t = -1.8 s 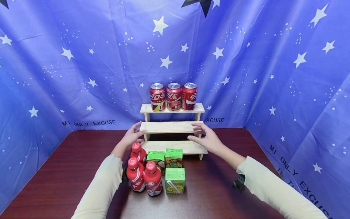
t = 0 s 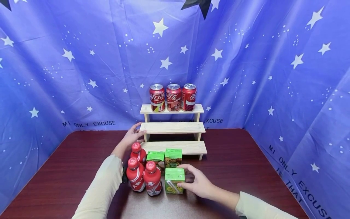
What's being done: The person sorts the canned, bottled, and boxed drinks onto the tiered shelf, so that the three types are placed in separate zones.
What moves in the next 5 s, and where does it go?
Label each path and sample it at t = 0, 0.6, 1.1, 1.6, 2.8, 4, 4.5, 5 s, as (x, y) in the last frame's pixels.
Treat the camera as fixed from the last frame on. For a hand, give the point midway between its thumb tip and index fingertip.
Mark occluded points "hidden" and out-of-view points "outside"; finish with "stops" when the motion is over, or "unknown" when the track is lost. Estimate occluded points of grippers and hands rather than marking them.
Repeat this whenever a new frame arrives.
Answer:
green drink carton with yellow flowers and straw: (174, 181) (179, 178) (189, 168) (194, 154) (181, 127) (164, 120) (161, 119) (159, 120)
right hand: (179, 177) (185, 173) (195, 162) (202, 149) (188, 120) (169, 113) (166, 112) (163, 112)

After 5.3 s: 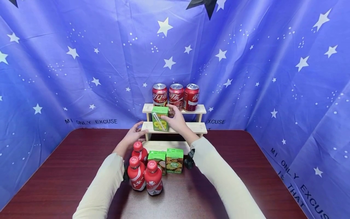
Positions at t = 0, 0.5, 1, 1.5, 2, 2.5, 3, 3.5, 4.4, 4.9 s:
green drink carton with tan pattern: (174, 161) (174, 161) (174, 161) (174, 161) (174, 161) (174, 161) (174, 161) (175, 161) (178, 158) (181, 152)
right hand: (166, 111) (166, 110) (169, 111) (174, 118) (179, 134) (182, 151) (180, 156) (180, 156) (183, 152) (187, 146)

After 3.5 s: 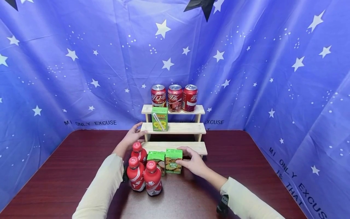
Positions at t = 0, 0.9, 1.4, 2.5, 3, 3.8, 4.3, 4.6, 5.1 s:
green drink carton with tan pattern: (174, 161) (177, 158) (180, 152) (184, 127) (182, 122) (177, 119) stops
right hand: (179, 156) (182, 152) (186, 146) (190, 120) (188, 114) (183, 110) (183, 110) (184, 110) (188, 116)

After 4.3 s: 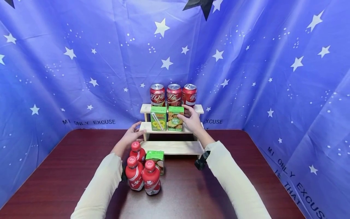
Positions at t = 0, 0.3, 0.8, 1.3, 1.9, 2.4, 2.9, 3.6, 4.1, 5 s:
green drink carton with dark brown pattern: (155, 160) (155, 160) (155, 160) (155, 160) (155, 160) (155, 160) (155, 160) (156, 161) (161, 162) (176, 150)
right hand: (182, 110) (183, 109) (187, 115) (187, 125) (177, 142) (165, 155) (161, 158) (161, 158) (166, 157) (182, 143)

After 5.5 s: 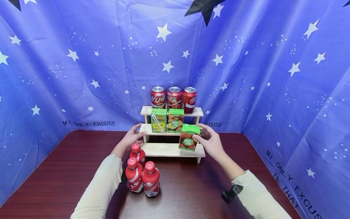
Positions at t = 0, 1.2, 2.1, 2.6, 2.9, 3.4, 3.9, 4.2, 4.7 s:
green drink carton with dark brown pattern: (189, 137) (194, 122) stops
right hand: (197, 130) (202, 113) (200, 111) (201, 111) (202, 112) (203, 122) (193, 134) (182, 145) (164, 168)

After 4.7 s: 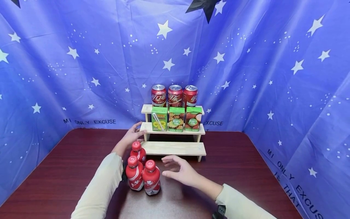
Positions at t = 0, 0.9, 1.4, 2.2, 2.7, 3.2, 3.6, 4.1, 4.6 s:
red and white drink bottle: (151, 178) (151, 178) (152, 178) (159, 163) (163, 150) (162, 145) (160, 141) (160, 138) (158, 135)
right hand: (165, 167) (153, 177) (153, 177) (161, 162) (166, 149) (165, 143) (163, 138) (161, 135) (160, 133)

